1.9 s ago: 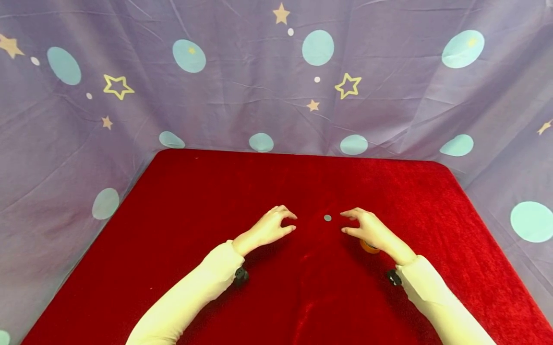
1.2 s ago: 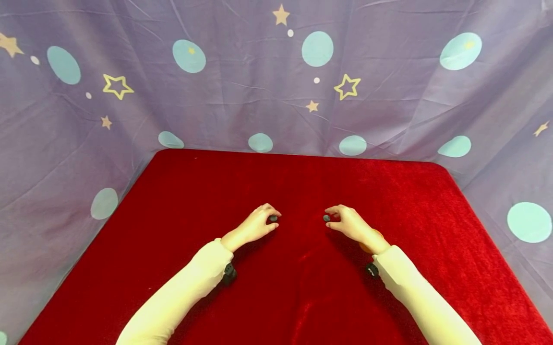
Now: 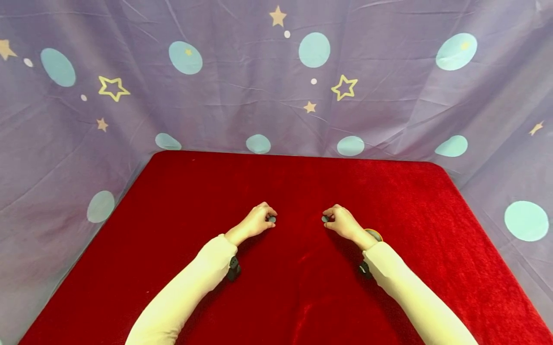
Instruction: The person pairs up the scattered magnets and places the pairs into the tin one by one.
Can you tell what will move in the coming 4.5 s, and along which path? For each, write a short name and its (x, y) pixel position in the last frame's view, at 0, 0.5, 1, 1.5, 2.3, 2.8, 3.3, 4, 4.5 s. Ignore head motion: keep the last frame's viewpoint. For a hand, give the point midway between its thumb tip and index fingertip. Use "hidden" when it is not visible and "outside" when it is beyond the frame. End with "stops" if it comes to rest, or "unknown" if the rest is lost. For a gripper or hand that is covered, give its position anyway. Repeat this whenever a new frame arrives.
small dark round magnet: (272, 220) (272, 221) (275, 221) (281, 222) (291, 225) (295, 225) stops
small dark round magnet: (325, 219) (325, 220) (323, 221) (318, 223) (310, 226) (307, 226) stops
left hand: (270, 220) (271, 220) (273, 221) (279, 223) (288, 225) (293, 227) (295, 227) stops
right hand: (319, 220) (319, 220) (317, 222) (311, 225) (303, 227) (300, 228) (298, 228) (301, 227) (314, 229)

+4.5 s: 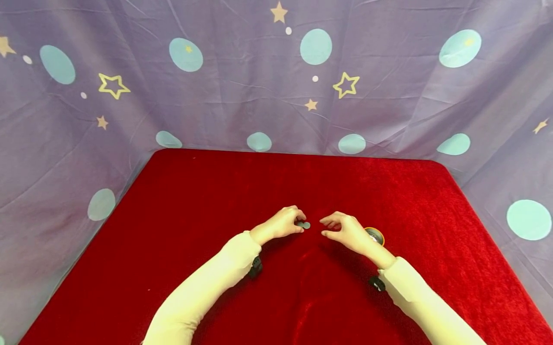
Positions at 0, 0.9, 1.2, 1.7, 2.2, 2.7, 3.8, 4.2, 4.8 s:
small dark round magnet: (301, 224) (302, 224) (302, 224) (303, 225) (304, 226) (312, 227) (341, 231) (351, 233) (363, 234)
small dark round magnet: (307, 225) (307, 226) (307, 226) (307, 227) (309, 227) (316, 228) (346, 233) (357, 234) (368, 235)
left hand: (298, 225) (301, 226) (301, 226) (301, 227) (303, 228) (310, 229) (340, 235) (350, 237) (361, 238)
right hand: (315, 227) (348, 235) (360, 235) (371, 237) stops

